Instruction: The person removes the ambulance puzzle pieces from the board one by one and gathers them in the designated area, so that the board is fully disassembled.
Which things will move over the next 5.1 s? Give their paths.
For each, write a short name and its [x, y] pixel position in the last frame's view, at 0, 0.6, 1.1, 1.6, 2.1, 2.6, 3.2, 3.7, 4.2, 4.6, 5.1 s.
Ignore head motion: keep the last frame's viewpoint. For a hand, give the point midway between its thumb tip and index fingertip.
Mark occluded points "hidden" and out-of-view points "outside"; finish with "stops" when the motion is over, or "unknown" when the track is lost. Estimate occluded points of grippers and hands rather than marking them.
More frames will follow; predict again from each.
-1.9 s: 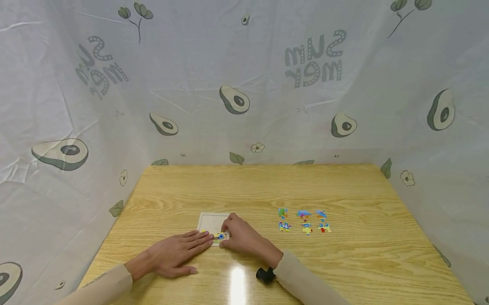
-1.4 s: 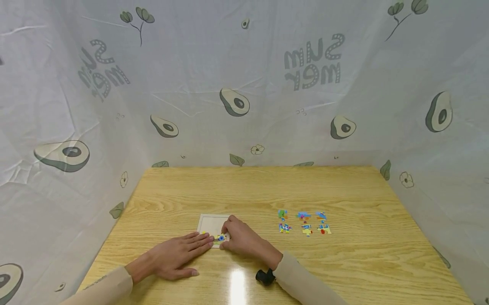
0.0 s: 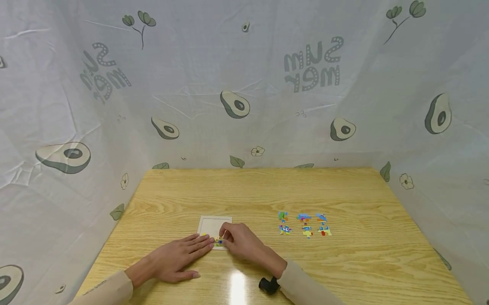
yellow corner puzzle piece with blue wheel: [221, 242] [221, 243] [229, 228] [263, 215] [303, 214] [322, 227] [330, 244] stops
right hand: [226, 239] [229, 245] [237, 227] [271, 215] [311, 213] [329, 227] [338, 242] [337, 245] [339, 246] [338, 244] [314, 213]

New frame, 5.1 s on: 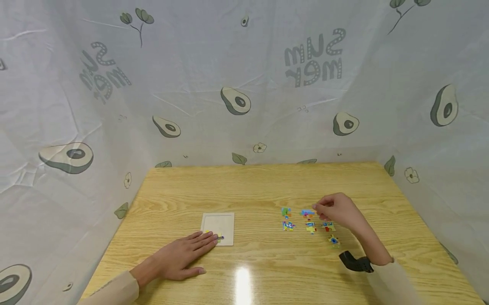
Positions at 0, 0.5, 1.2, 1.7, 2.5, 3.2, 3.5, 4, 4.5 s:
wide yellow and blue edge puzzle piece: [219, 238] [219, 238] [215, 237] [215, 237] [215, 237] [216, 237] [216, 236] [217, 234] [251, 219]
right hand: [317, 209] [258, 209] [221, 236] [222, 238] [223, 238] [223, 238] [223, 237] [227, 233] [260, 219]

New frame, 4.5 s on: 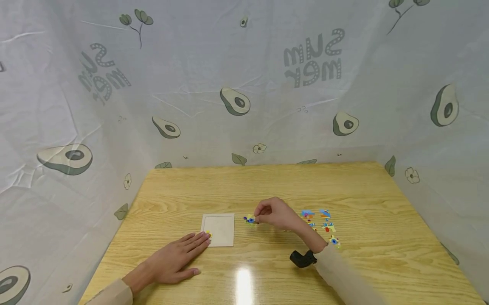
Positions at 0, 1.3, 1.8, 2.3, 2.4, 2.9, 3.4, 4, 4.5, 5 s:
wide yellow and blue edge puzzle piece: [251, 220] [312, 242] stops
right hand: [260, 220] [321, 237] [323, 239] [323, 239] [323, 240] [322, 241] [321, 241] [313, 228] [267, 214] [227, 225]

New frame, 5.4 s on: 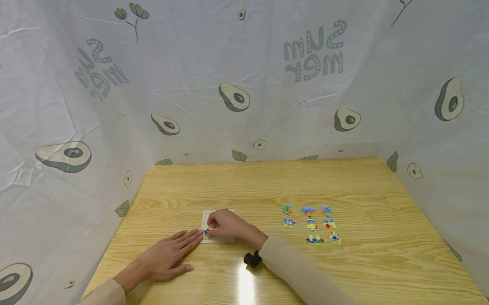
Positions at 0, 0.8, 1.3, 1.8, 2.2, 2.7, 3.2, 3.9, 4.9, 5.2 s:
yellow corner puzzle piece with dark blue patch: [207, 233] [208, 233] [209, 231] [209, 233] [220, 225] [247, 220] [268, 229] [294, 237] [293, 241] [293, 242]
right hand: [214, 231] [213, 235] [212, 233] [213, 229] [225, 218] [250, 216] [271, 222] [298, 232] stops

